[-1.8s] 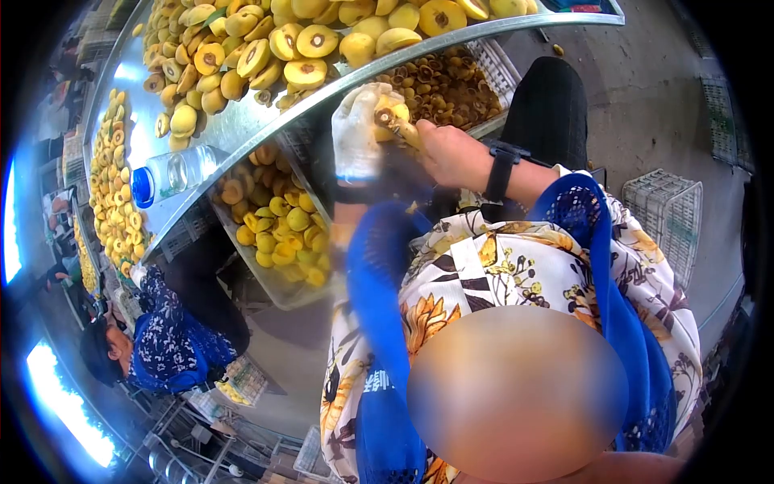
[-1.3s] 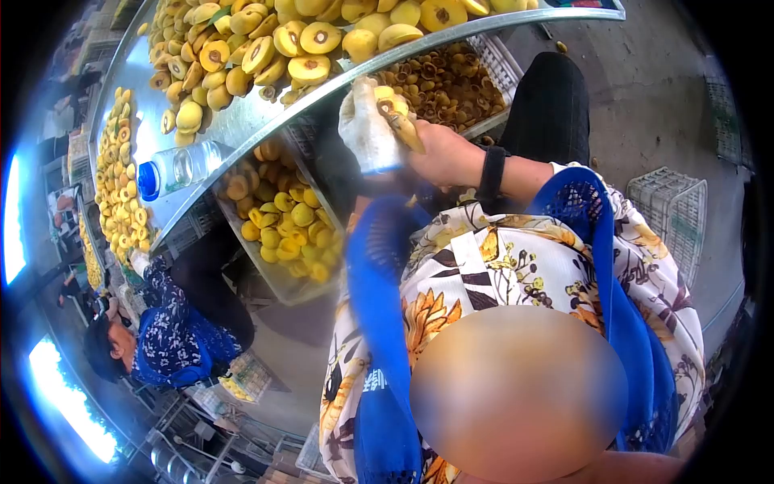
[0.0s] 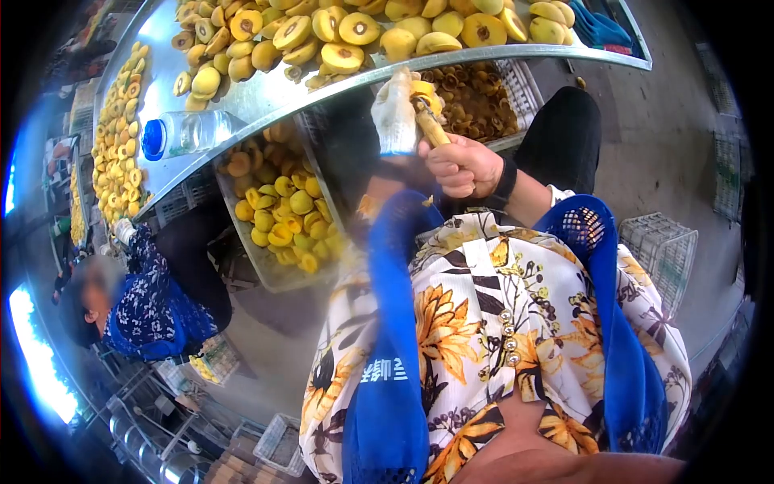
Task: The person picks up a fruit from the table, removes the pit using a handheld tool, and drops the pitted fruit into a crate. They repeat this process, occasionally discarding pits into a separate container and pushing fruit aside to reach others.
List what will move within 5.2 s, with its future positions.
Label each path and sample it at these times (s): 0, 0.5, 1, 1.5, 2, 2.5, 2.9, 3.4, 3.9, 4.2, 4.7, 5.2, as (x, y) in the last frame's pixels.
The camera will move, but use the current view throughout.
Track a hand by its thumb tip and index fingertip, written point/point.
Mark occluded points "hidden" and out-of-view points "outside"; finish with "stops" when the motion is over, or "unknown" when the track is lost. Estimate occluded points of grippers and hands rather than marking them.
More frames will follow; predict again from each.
wooden-handled pitting tool: (429, 125) (457, 107) (448, 94) (417, 92) (420, 110) (410, 128) (407, 131) (435, 102) (434, 129) (443, 113) (425, 96) (437, 82)
yellow peach half: (342, 57) (342, 57) (339, 53) (382, 86) (394, 81) (390, 96) (402, 102) (365, 112) hidden hidden hidden hidden
yellow peach half: (328, 24) (328, 24) (328, 24) (328, 24) (328, 24) (328, 24) (328, 24) (328, 24) (328, 24) (342, 25) (399, 75) (424, 83)
left hand: (401, 72)/(420, 75) (285, 139)/(266, 144) (343, 52)/(304, 38) (342, 73)/(366, 62) (354, 75)/(371, 62) (336, 65)/(380, 65) (370, 75)/(387, 77) (324, 96)/(357, 93) (331, 52)/(299, 49) (327, 44)/(321, 35) (342, 72)/(378, 69) (358, 86)/(393, 73)
right hand: (431, 155)/(424, 150) (452, 122)/(457, 115) (437, 110)/(442, 83) (408, 107)/(419, 78) (422, 132)/(435, 117) (412, 149)/(415, 133) (404, 165)/(400, 156) (433, 133)/(423, 127) (437, 149)/(445, 136) (435, 132)/(443, 116) (422, 114)/(434, 96) (418, 95)/(418, 105)

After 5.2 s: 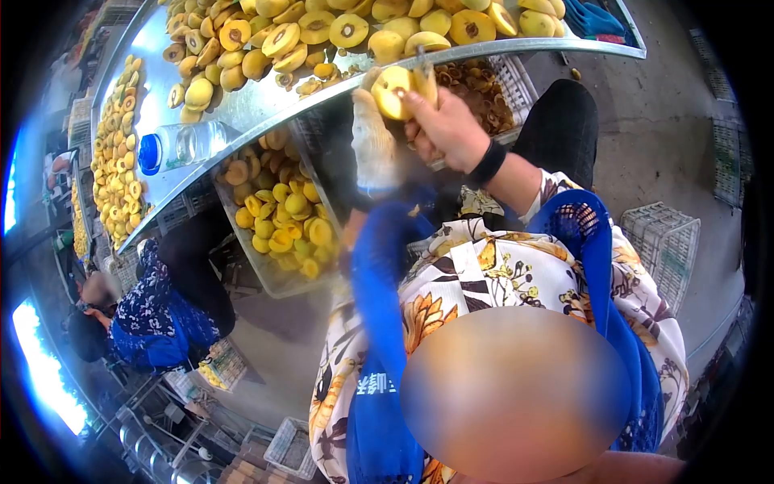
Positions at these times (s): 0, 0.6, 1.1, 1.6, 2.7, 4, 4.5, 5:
wooden-handled pitting tool: (424, 82) (417, 122) (443, 151) (410, 137) (406, 130) (405, 147) (419, 156) (419, 147)
yellow peach half: (394, 93) (393, 107) (423, 135) (393, 114) (393, 109) (403, 120) (413, 125) (415, 116)
left hand: (344, 92)/(380, 75) (341, 96)/(381, 85) (393, 85)/(429, 103) (359, 86)/(387, 90) (367, 83)/(391, 87) (369, 98)/(398, 100) (384, 95)/(408, 102) (383, 91)/(405, 95)
right hand: (406, 97)/(407, 107) (420, 145)/(431, 127) (449, 168)/(455, 155) (404, 164)/(408, 160) (403, 164)/(403, 157) (399, 180)/(404, 172) (420, 176)/(421, 159) (421, 167)/(420, 152)

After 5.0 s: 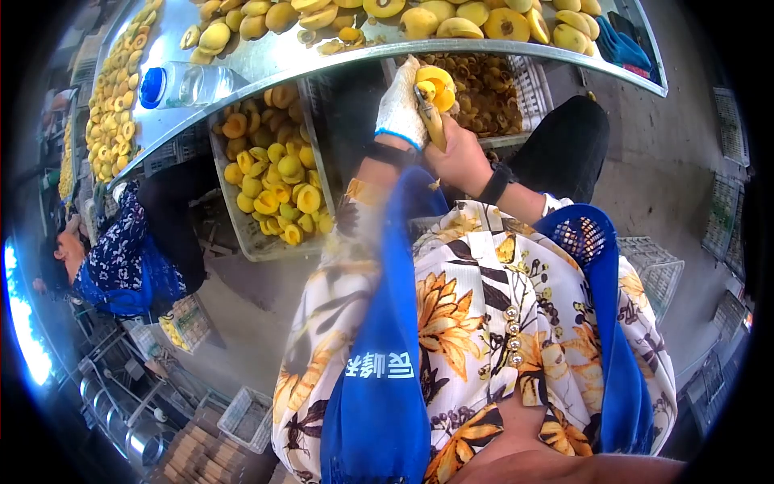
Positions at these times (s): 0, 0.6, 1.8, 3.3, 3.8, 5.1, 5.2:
wooden-handled pitting tool: (432, 121) (442, 103) (417, 112) (460, 95) (449, 26) (437, 68) (438, 69)
yellow peach half: (434, 90) (409, 77) (416, 83) hidden hidden hidden hidden
yellow peach half: outside outside outside outside (402, 51) (407, 54) (408, 54)
left hand: (407, 59)/(428, 67) (370, 54)/(406, 54) (390, 52)/(418, 64) (329, 7)/outside (392, 36)/(365, 3) (372, 11)/(407, 16) (376, 12)/(411, 18)
right hand: (429, 141)/(431, 127) (436, 120)/(444, 112) (416, 144)/(414, 134) (453, 115)/(459, 103) (420, 39)/(411, 35) (431, 84)/(449, 75) (434, 85)/(449, 78)

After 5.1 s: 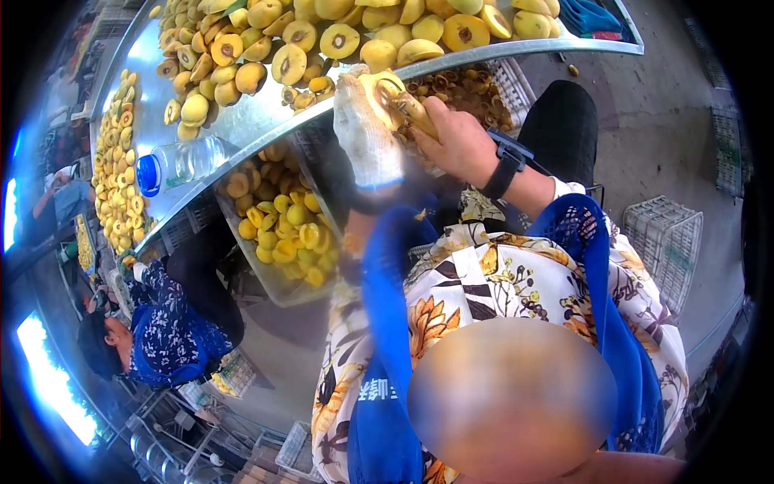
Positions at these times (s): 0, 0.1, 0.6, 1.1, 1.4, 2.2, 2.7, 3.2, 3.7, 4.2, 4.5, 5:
wooden-handled pitting tool: (415, 113) (416, 113) (415, 137) (417, 122) (417, 127) (412, 135) (400, 137) (405, 140) (402, 152) (403, 148) (421, 129) (423, 135)
yellow peach half: (383, 99) (385, 100) (381, 122) (400, 99) (402, 108) (408, 102) (388, 109) (401, 114) (401, 126) (372, 137) (307, 180) hidden
yellow peach half: (289, 64) (289, 64) (289, 64) (289, 64) (289, 64) (289, 64) (289, 64) (289, 64) (289, 64) (289, 64) (289, 64) (315, 80)
left hand: (336, 81)/(371, 72) (340, 81)/(375, 73) (366, 78)/(394, 90) (364, 83)/(384, 73) (368, 74)/(393, 75) (385, 72)/(397, 78) (355, 83)/(378, 87) (379, 85)/(387, 83) (380, 94)/(396, 102) (341, 115)/(371, 113) (274, 171)/(310, 160) (306, 60)/(278, 51)
right hand: (413, 131)/(428, 116) (415, 132)/(429, 119) (424, 155)/(433, 139) (427, 144)/(435, 133) (428, 145)/(433, 134) (411, 161)/(415, 152) (401, 170)/(402, 165) (398, 170)/(402, 167) (398, 184)/(402, 181) (399, 178)/(398, 170) (422, 157)/(425, 153) (422, 161)/(423, 147)

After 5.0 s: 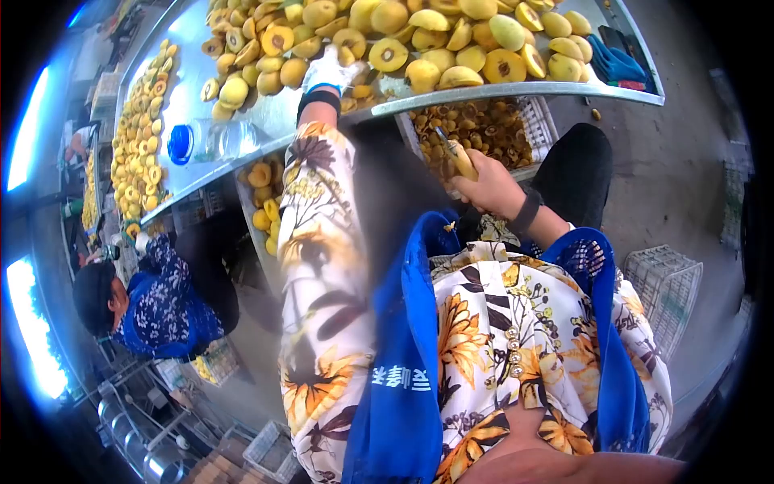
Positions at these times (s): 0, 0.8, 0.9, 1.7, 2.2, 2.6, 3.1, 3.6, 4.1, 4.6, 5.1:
wooden-handled pitting tool: (460, 157) (437, 129) (441, 135) (441, 155) (453, 156) (451, 159) (441, 164) (446, 169) (444, 169) (454, 161) (471, 144)
yellow peach half: (361, 88) (406, 131) (412, 134) (410, 140) (433, 129) (429, 130) (423, 133) (436, 136) (433, 133) (419, 131) (325, 192)
left hand: (356, 67)/(330, 53) (370, 109)/(405, 102) (368, 109)/(403, 103) (382, 97)/(422, 110) (393, 109)/(421, 105) (400, 117)/(430, 112) (398, 107)/(414, 108) (416, 115)/(423, 119) (408, 112)/(424, 113) (388, 113)/(418, 116) (311, 175)/(313, 174)
right hand: (455, 181)/(457, 169) (431, 144)/(440, 119) (439, 155)/(446, 131) (455, 180)/(456, 170) (451, 179)/(462, 164) (451, 184)/(456, 177) (440, 194)/(439, 186) (444, 202)/(441, 191) (440, 206)/(436, 195) (452, 195)/(441, 185) (470, 163)/(478, 152)

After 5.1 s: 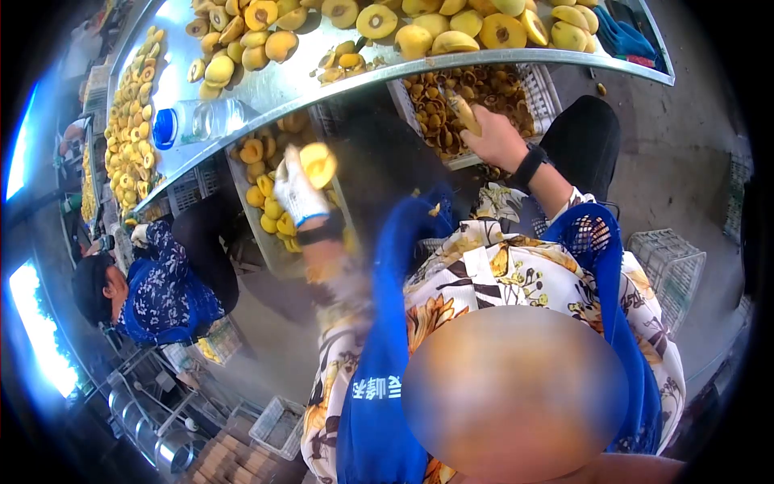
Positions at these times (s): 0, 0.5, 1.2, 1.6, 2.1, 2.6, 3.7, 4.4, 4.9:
wooden-handled pitting tool: (463, 113) (474, 112) (448, 61) (432, 110) (435, 122) (434, 129) (471, 116) (437, 108) (450, 84)
yellow peach half: (376, 21) (388, 39) (410, 75) (403, 84) (423, 93) (427, 99) hidden hidden hidden
yellow peach half: hidden hidden hidden hidden hidden hidden hidden (396, 85) (434, 110)
left hand: (298, 148)/(302, 147) (403, 18)/(371, 10) (390, 71)/(403, 59) (354, 70)/(388, 61) (393, 59)/(421, 66) (398, 67)/(419, 76) (342, 71)/(318, 70) (339, 63)/(384, 57) (373, 48)/(433, 57)
right hand: (463, 132)/(471, 120) (464, 131)/(471, 111) (428, 81)/(429, 73) (436, 126)/(441, 106) (442, 143)/(451, 130) (433, 160)/(432, 151) (467, 134)/(477, 126) (441, 125)/(452, 113) (440, 100)/(450, 68)

